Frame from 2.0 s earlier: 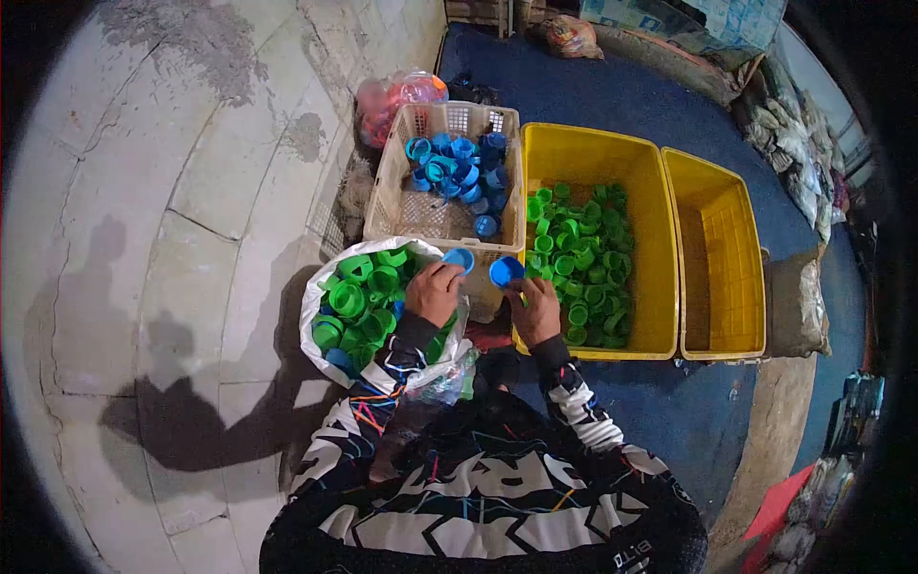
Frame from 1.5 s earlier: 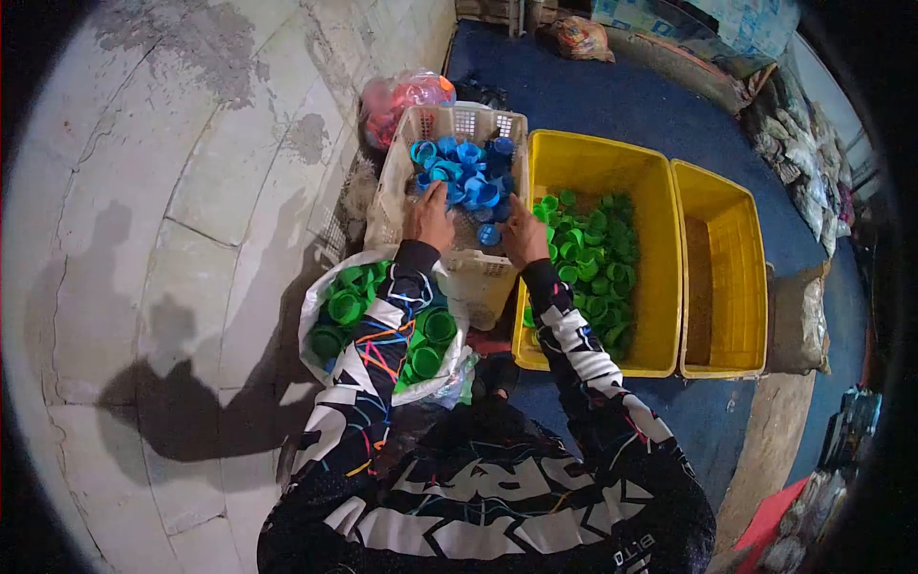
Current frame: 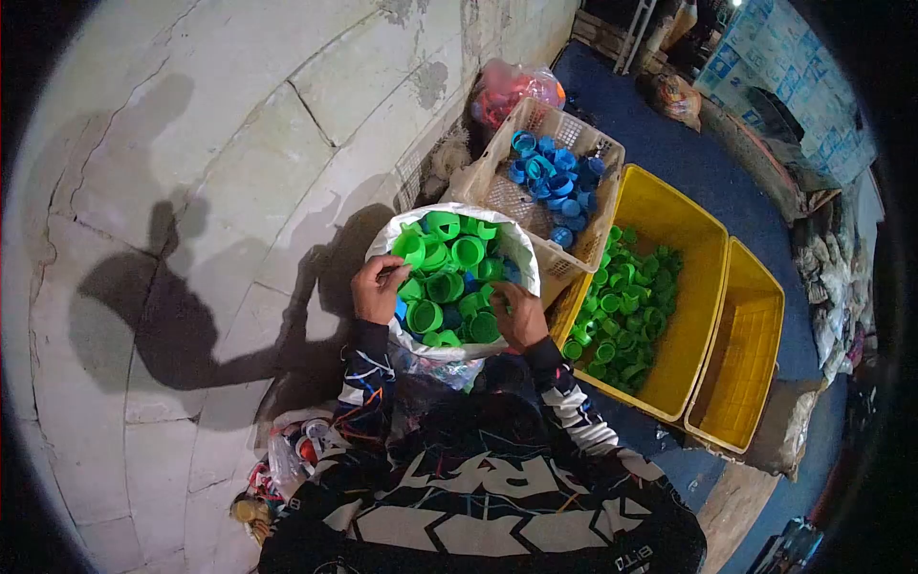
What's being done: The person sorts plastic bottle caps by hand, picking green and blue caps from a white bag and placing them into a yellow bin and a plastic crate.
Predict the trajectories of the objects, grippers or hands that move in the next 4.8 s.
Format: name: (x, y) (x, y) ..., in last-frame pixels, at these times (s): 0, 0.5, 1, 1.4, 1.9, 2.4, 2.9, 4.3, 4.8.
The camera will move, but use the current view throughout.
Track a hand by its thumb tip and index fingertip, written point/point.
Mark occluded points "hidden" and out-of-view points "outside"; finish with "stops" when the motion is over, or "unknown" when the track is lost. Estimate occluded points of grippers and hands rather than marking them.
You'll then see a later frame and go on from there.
green cap: (409, 251) (374, 291) (411, 287) (570, 332) (655, 359) hidden hidden hidden hidden
green cap: (468, 253) (425, 251) (455, 260) (594, 351) (668, 381) hidden hidden hidden hidden
left hand: (406, 267)/(400, 264) (378, 314)/(373, 307) (415, 310)/(410, 305) (560, 350)/(561, 343) (648, 372)/(647, 365) (635, 356)/(631, 346) (581, 349)/(574, 340) (427, 294)/(412, 284) (426, 304)/(418, 293)
right hand: (498, 301)/(494, 285) (439, 264)/(434, 258) (474, 285)/(466, 278) (588, 373)/(592, 365) (656, 395)/(661, 389) (651, 390)/(656, 382) (610, 360)/(610, 352) (485, 318)/(485, 292) (444, 324)/(457, 272)

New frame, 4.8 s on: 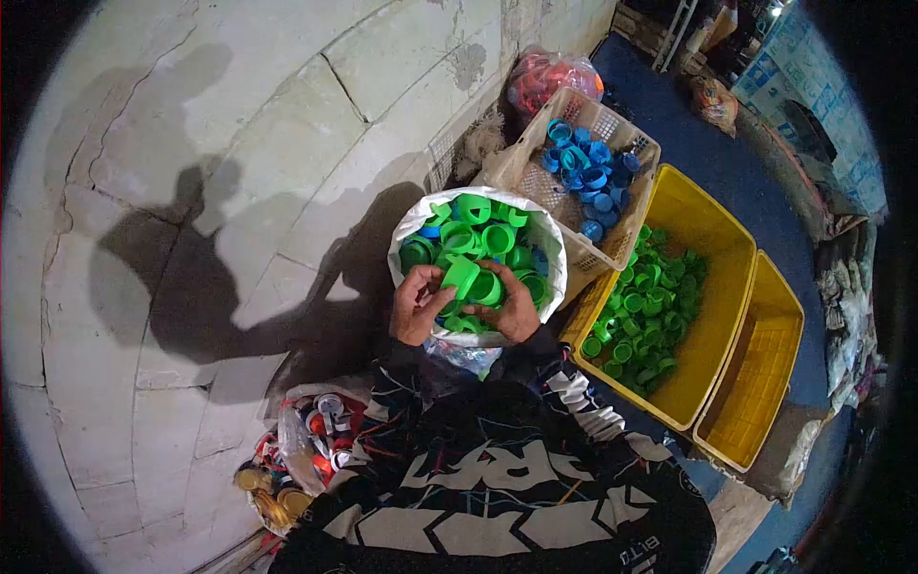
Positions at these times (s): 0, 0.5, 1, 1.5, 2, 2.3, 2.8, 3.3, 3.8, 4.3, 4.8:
green cap: (459, 277) (494, 284) (623, 348) hidden hidden hidden hidden hidden hidden hidden hidden
green cap: (485, 287) (547, 297) (633, 375) hidden hidden hidden hidden hidden hidden hidden hidden
blue cap: hidden hidden hidden hidden hidden hidden hidden (570, 274) (573, 296) (596, 254) hidden
dark blue cap: hidden hidden hidden hidden hidden hidden hidden hidden (494, 268) (564, 233) hidden
left hand: (452, 289)/(445, 277) (489, 304)/(482, 299) (613, 362)/(612, 354) (631, 356)/(628, 345) (587, 333)/(577, 332) (487, 304)/(478, 301) (461, 277)/(453, 267) (485, 273)/(497, 266) (488, 277)/(492, 272) (556, 254)/(556, 247) (575, 176)/(583, 165)
right hand: (468, 310)/(485, 258) (523, 314)/(552, 280) (619, 378)/(642, 375) (638, 383)/(664, 376) (624, 325)/(634, 311) (567, 305)/(570, 292) (486, 275)/(500, 266) (568, 287)/(572, 289) (565, 316)/(575, 304) (590, 282)/(590, 268) (611, 201)/(610, 185)

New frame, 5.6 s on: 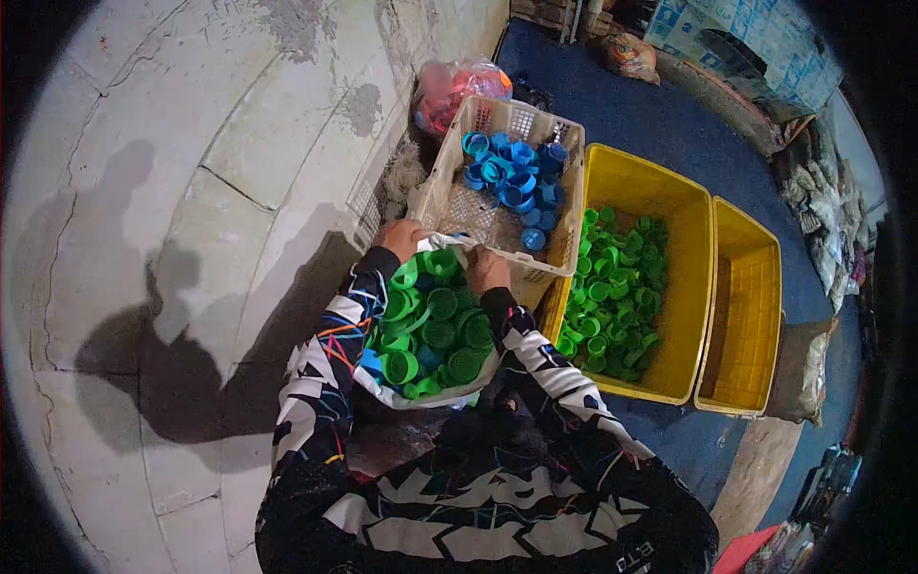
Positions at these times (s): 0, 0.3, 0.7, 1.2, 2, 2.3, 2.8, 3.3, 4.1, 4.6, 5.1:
large green cap: hidden (470, 337) (470, 337) (470, 337) (470, 337) (470, 337) (470, 337) (470, 337) (464, 346) (467, 341) (458, 319)
left hand: (430, 235)/(417, 237) (428, 248)/(429, 254) (377, 274)/(357, 274) (350, 270)/(354, 278) (349, 371)/(361, 359) (328, 339)/(341, 338) (350, 327)/(354, 332) (400, 323)/(358, 314) (375, 348)/(371, 323) (372, 346)/(357, 327) (393, 363)/(377, 360)
right hand: (463, 257)/(469, 252) (467, 259)/(461, 259) (491, 303)/(506, 304) (490, 324)/(495, 308) (467, 366)/(462, 360) (514, 320)/(500, 334) (507, 305)/(489, 314) (511, 314)/(520, 303) (489, 365)/(474, 358) (484, 365)/(478, 353) (457, 346)/(461, 337)

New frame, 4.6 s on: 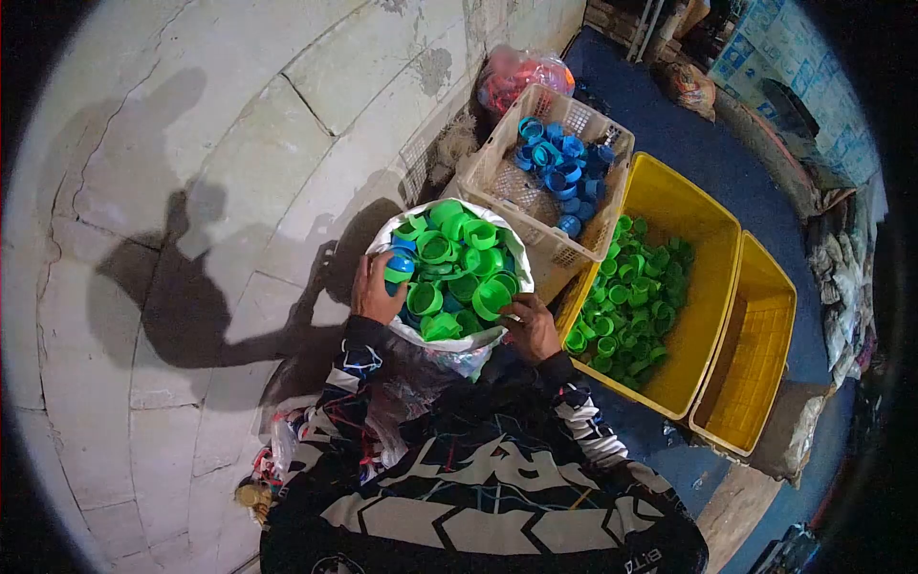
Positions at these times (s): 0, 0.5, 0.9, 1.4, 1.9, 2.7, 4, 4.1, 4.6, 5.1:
large green cap: (492, 297) (491, 268) (499, 286) hidden hidden hidden hidden hidden hidden hidden
green cap: hidden (418, 283) (408, 303) (405, 283) (487, 263) hidden hidden hidden hidden hidden
green cap: hidden hidden hidden (469, 240) (536, 263) hidden hidden hidden hidden hidden
green cap: hidden hidden hidden hidden hidden hidden (448, 217) (452, 217) (454, 220) (551, 257)
green cap: hidden hidden hidden hidden hidden hidden (495, 253) (506, 261) (536, 277) (580, 273)
left hand: (401, 279)/(393, 256) (419, 297)/(405, 290) (421, 310)/(413, 301) (412, 309)/(401, 303) (482, 288)/(475, 280) (655, 314)/(668, 289) (452, 240)/(432, 222) (461, 235)/(435, 218) (468, 242)/(444, 228) (553, 275)/(546, 268)
right hand: (505, 322)/(502, 307) (486, 292)/(491, 285) (430, 300)/(431, 266) (461, 273)/(467, 251) (529, 293)/(534, 284) (663, 318)/(678, 300) (502, 273)/(507, 261) (512, 281)/(517, 270) (539, 303)/(543, 287) (579, 298)/(585, 285)

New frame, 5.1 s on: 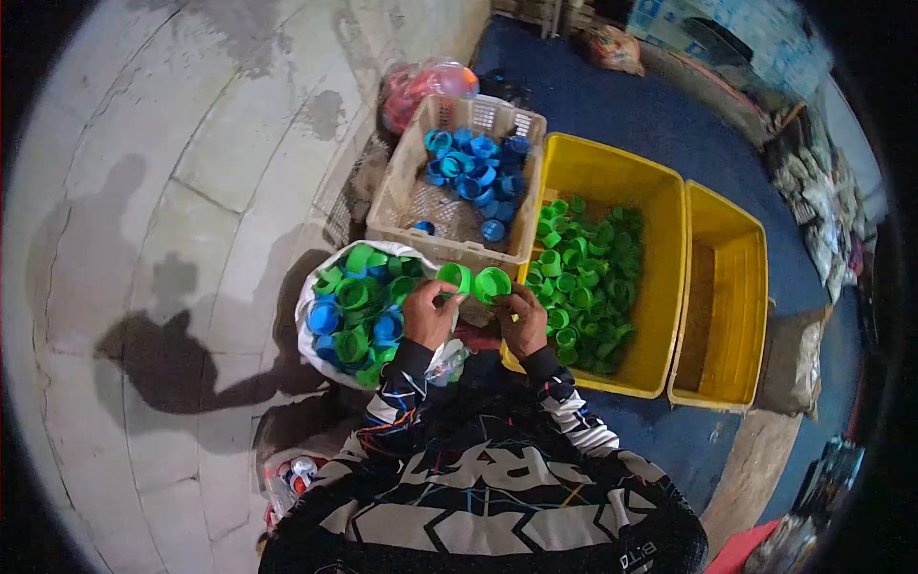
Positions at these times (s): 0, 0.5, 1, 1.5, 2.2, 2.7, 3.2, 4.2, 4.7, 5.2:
green cap: (453, 280) (601, 241) hidden hidden hidden hidden hidden hidden hidden hidden
green cap: (492, 286) (610, 272) hidden hidden hidden hidden hidden hidden hidden hidden
light blue cap: (324, 316) (324, 316) (324, 316) (320, 319) (312, 316) (446, 206) hidden hidden hidden hidden
blue cap: (387, 329) (387, 329) (387, 329) (387, 326) (413, 315) (480, 218) hidden hidden hidden hidden
large light blue cap: hidden hidden hidden hidden hidden hidden hidden (328, 340) (300, 347) (301, 364)
left hand: (459, 297)/(451, 292) (586, 304)/(594, 261) (490, 335)/(480, 317) (311, 350)/(314, 331) (308, 336)/(300, 330) (441, 228)/(434, 222) (420, 215)/(411, 194) (324, 338)/(322, 327) (286, 349)/(287, 352) (289, 366)/(294, 369)
right hand: (497, 311)/(499, 297) (609, 302)/(635, 282) (518, 311)/(524, 297) (415, 330)/(395, 318) (428, 332)/(431, 322) (485, 240)/(488, 238) (499, 228)/(507, 212) (429, 323)/(428, 308) (337, 317)/(327, 316) (324, 309)/(314, 305)

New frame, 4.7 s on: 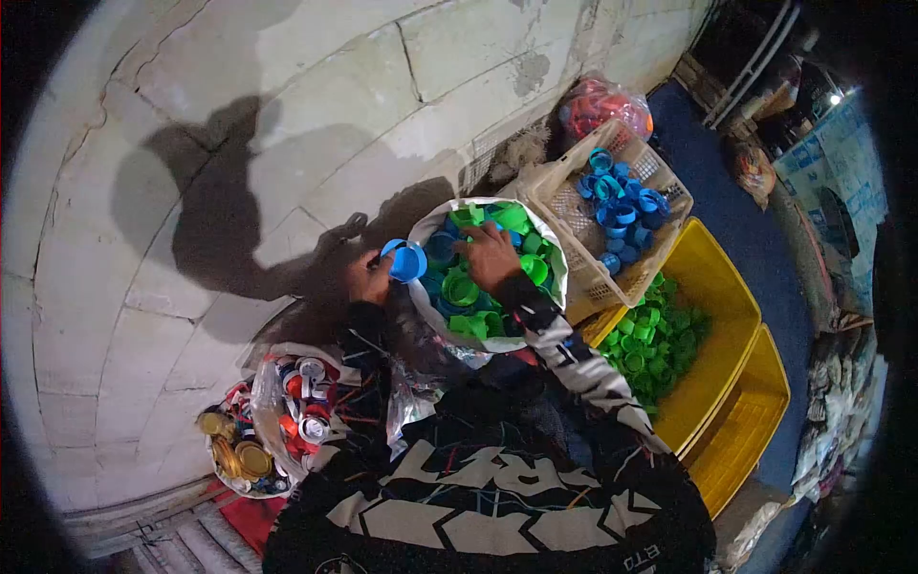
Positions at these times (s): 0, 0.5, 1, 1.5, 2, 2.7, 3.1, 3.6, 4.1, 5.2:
large light blue cap: (404, 260) (397, 276) (518, 260) (657, 212) hidden hidden hidden hidden hidden hidden
blue cap: (442, 247) (440, 245) (575, 247) hidden hidden hidden hidden hidden hidden hidden
green cap: hidden hidden hidden hidden hidden (466, 286) (503, 262) (634, 357) hidden hidden
green cap: hidden hidden hidden hidden (548, 271) (537, 263) (579, 270) (669, 385) hidden hidden
left hand: (392, 254)/(384, 256) (386, 272)/(382, 276) (507, 253)/(504, 252) (638, 202)/(634, 204) (541, 203)/(540, 200) (471, 304)/(459, 294) (508, 280)/(500, 273) (626, 368)/(629, 363) (627, 378)/(633, 363) (474, 296)/(467, 281)
right hand: (469, 256)/(459, 249) (454, 240)/(444, 230) (573, 269)/(576, 260) (660, 250)/(679, 234) (606, 296)/(613, 282) (547, 277)/(541, 270) (571, 294)/(573, 283) (642, 394)/(646, 389) (643, 382)/(654, 374) (550, 315)/(543, 300)

